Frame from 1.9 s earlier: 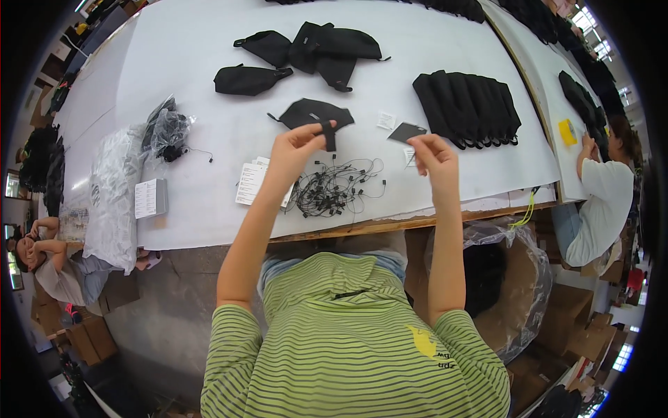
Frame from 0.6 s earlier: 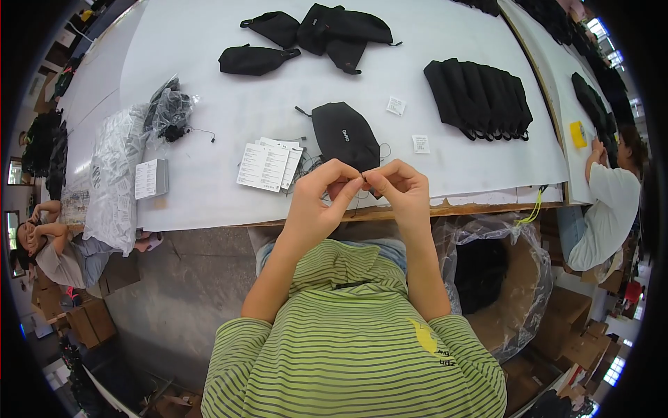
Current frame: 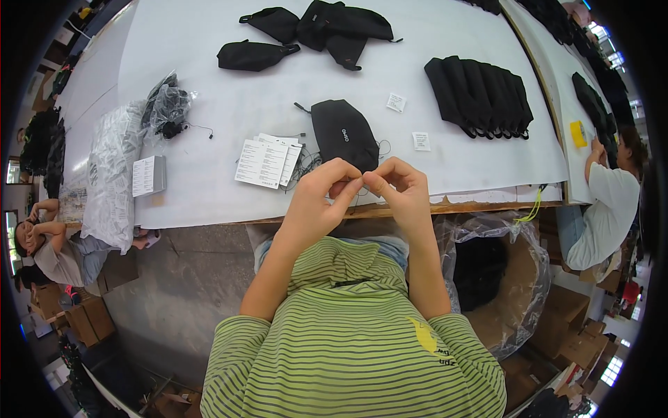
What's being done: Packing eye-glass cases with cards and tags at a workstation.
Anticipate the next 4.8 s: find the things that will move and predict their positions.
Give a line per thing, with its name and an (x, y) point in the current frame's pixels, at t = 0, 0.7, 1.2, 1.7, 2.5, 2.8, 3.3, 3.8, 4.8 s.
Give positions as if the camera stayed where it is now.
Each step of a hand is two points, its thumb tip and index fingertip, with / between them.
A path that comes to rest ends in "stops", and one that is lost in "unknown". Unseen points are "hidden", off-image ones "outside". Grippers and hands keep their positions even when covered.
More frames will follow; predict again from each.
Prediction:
black zip pouch: (344, 134) (335, 132) (344, 128) (339, 154) (347, 166) (329, 163) (306, 154) (339, 199) (348, 209)
dark folded hang tag with string: hidden (383, 209) (368, 219) (378, 223) (388, 224) (385, 207) (423, 191) (433, 145) (358, 183)
left hand: (359, 183)/(353, 182) (373, 216)/(365, 210) (341, 163)/(344, 147) (325, 173)/(333, 161) (329, 200)/(338, 190) (328, 207)/(318, 194) (299, 186)/(286, 176) (324, 229)/(313, 214) (335, 230)/(328, 215)
right hand: (366, 176)/(372, 180) (338, 155)/(352, 147) (371, 147)/(374, 145) (372, 177)/(373, 169) (386, 152)/(384, 144) (376, 200)/(383, 147) (422, 196)/(411, 189) (440, 142)/(428, 151) (369, 185)/(381, 188)

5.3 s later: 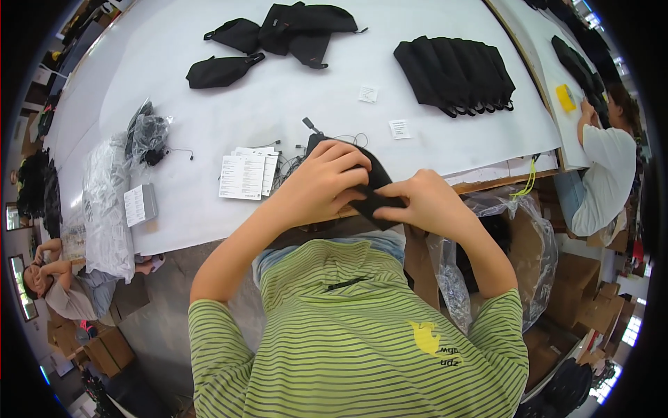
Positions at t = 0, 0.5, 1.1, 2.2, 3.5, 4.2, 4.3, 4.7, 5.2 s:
black zip pouch: (367, 188) (387, 146) (366, 132) (317, 164) (356, 173) (501, 87) (523, 66) (498, 80) (502, 77)
left hand: (360, 190)/(361, 178) (367, 99)/(367, 84) (350, 135)/(329, 112) (321, 152)/(335, 149) (310, 155)/(309, 150) (275, 179)/(261, 158) (256, 189)/(243, 172) (243, 195)/(233, 184) (245, 191)/(237, 180)
right hand: (381, 214)/(383, 196) (410, 171)/(409, 161) (394, 167)/(398, 158) (358, 175)/(359, 168) (402, 169)/(394, 156) (509, 92)/(511, 77) (534, 80)/(540, 71) (507, 86)/(511, 83) (509, 72)/(513, 64)

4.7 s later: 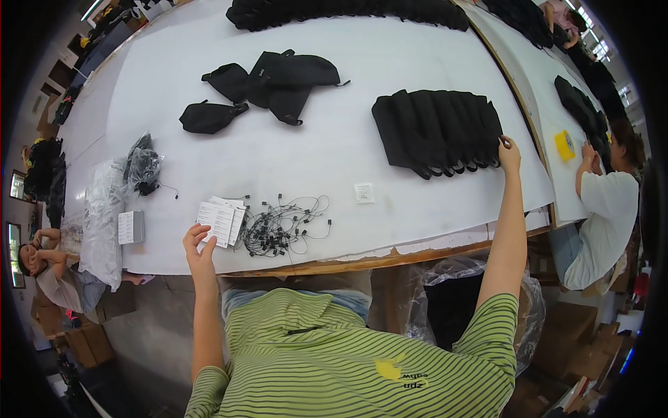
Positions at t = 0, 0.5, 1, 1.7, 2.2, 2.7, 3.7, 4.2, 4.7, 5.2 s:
black zip pouch: (491, 132) (493, 129) (481, 120) (491, 128) stops
black zip pouch: (289, 106) (289, 106) (289, 106) (289, 106) (289, 106) (289, 106) (289, 106) (292, 103) (287, 143) (269, 203)
black zip pouch: (306, 71) (306, 71) (306, 71) (306, 71) (306, 71) (306, 71) (306, 71) (306, 71) (303, 109) (285, 160)
dark folded hang tag: (214, 223) (214, 223) (214, 223) (204, 216) (234, 231) (279, 246) (274, 273) (308, 234) (318, 238) (308, 243)
black tag string: hidden hidden hidden (351, 220) (339, 214) (296, 237) (285, 250) (318, 231) (329, 226) (292, 231)
left hand: (215, 239)/(207, 228) (217, 235)/(211, 225) (219, 223)/(201, 207) (208, 218)/(192, 211) (230, 222)/(222, 214) (286, 248)/(285, 237) (279, 250)/(281, 248) (306, 119)/(297, 125) (302, 165)/(297, 173) (277, 238)/(284, 233)
right hand: (500, 138)/(505, 134) (501, 123)/(507, 113) (472, 124)/(480, 113) (362, 227)/(362, 220) (340, 221)/(347, 217) (296, 242)/(302, 240) (287, 254)/(292, 248) (320, 238)/(319, 240) (327, 237)/(325, 236) (293, 240)/(297, 232)

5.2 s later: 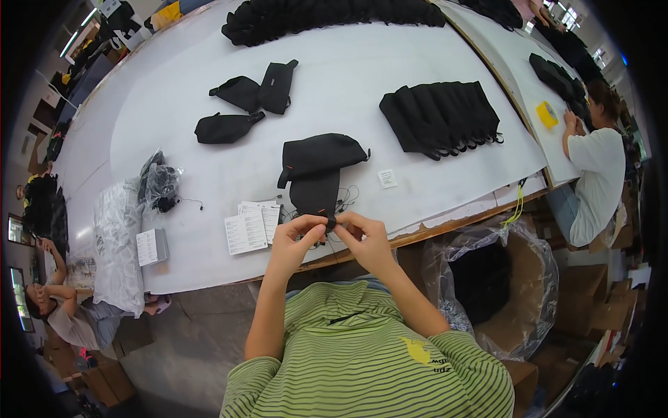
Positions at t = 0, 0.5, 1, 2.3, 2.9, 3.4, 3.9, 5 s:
black zip pouch: (314, 192) (312, 201) (303, 211) (303, 207) (323, 204) (359, 214) stops
black zip pouch: (324, 153) (320, 160) (320, 160) (320, 160) (320, 160) (286, 136) (280, 137) (280, 137)
dark folded hang tag: (352, 227) (344, 232) (335, 238) (342, 240) (371, 244) (391, 247) (395, 252) (393, 256)
black tag string: (334, 219) (329, 232) (330, 229) (340, 246) hidden hidden hidden hidden
left hand: (321, 227)/(326, 222) (319, 236)/(320, 228) (298, 224)/(299, 223) (340, 244)/(332, 242) (363, 248)/(368, 241) (345, 212)/(345, 205) (349, 223)/(353, 214) (347, 220)/(351, 213)
right hand: (336, 227)/(337, 220) (330, 240)/(330, 234) (350, 223)/(355, 219) (344, 244)/(348, 244) (350, 222)/(351, 219) (389, 220)/(392, 215) (379, 214)/(382, 213) (370, 222)/(369, 215)

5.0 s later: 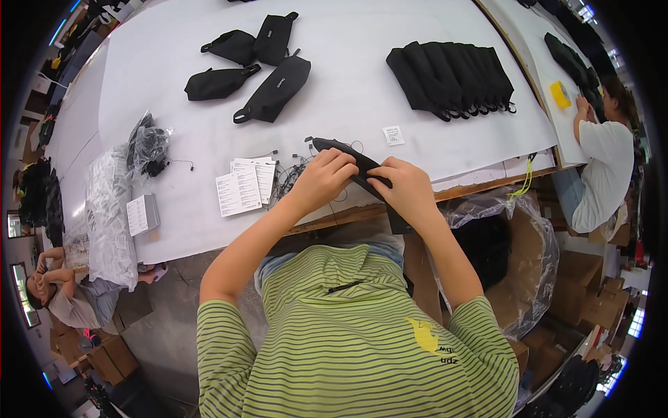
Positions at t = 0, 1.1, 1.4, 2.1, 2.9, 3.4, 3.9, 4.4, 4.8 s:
black zip pouch: (362, 169) (370, 165) (367, 175) (344, 198) (368, 236) (381, 261) (385, 222) (373, 176) (336, 167)
dark folded hang tag: (398, 219) (404, 198) (438, 189) (471, 166) (358, 203) hidden hidden hidden hidden
black tag string: hidden hidden (417, 189) (429, 177) hidden hidden hidden hidden hidden
left hand: (349, 178)/(353, 170) (360, 174)/(358, 165) (359, 179)/(353, 172) (325, 202)/(317, 191) (350, 253)/(349, 239) (368, 263)/(371, 255) (391, 140)/(387, 125) (362, 179)/(338, 135) (343, 174)/(337, 162)
right hand: (374, 181)/(373, 174) (404, 194)/(419, 160) (439, 192)/(443, 186) (477, 170)/(468, 171) (368, 213)/(387, 220) (382, 276)/(387, 265) (410, 250)/(411, 239) (401, 214)/(401, 198) (401, 187)/(397, 182)

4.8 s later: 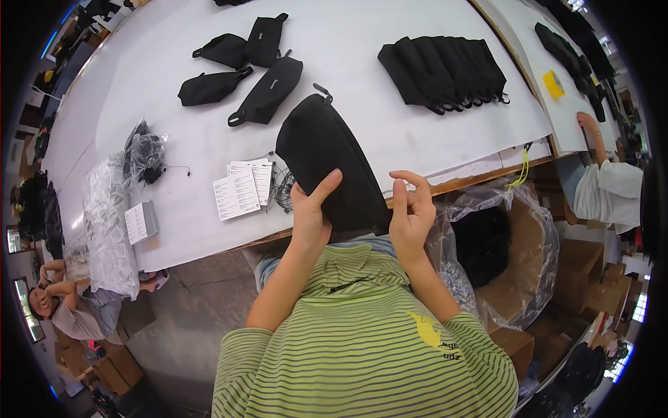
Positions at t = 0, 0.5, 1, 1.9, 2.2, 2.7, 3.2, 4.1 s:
black zip pouch: (332, 165) (326, 173) (360, 195) (316, 162) (313, 159) (296, 158) (281, 154) (269, 159)
left hand: (339, 172)/(332, 160) (332, 185)/(325, 172) (359, 197)/(358, 190) (309, 152)/(322, 149) (306, 152)/(315, 148) (279, 152)/(296, 152) (268, 148)/(281, 145) (258, 152)/(271, 146)
right hand: (397, 181)/(393, 177) (369, 196)/(365, 194) (394, 148)/(400, 139) (359, 229)/(359, 222) (355, 217)/(362, 210) (340, 209)/(343, 199) (347, 198)/(354, 196) (337, 202)/(340, 197)

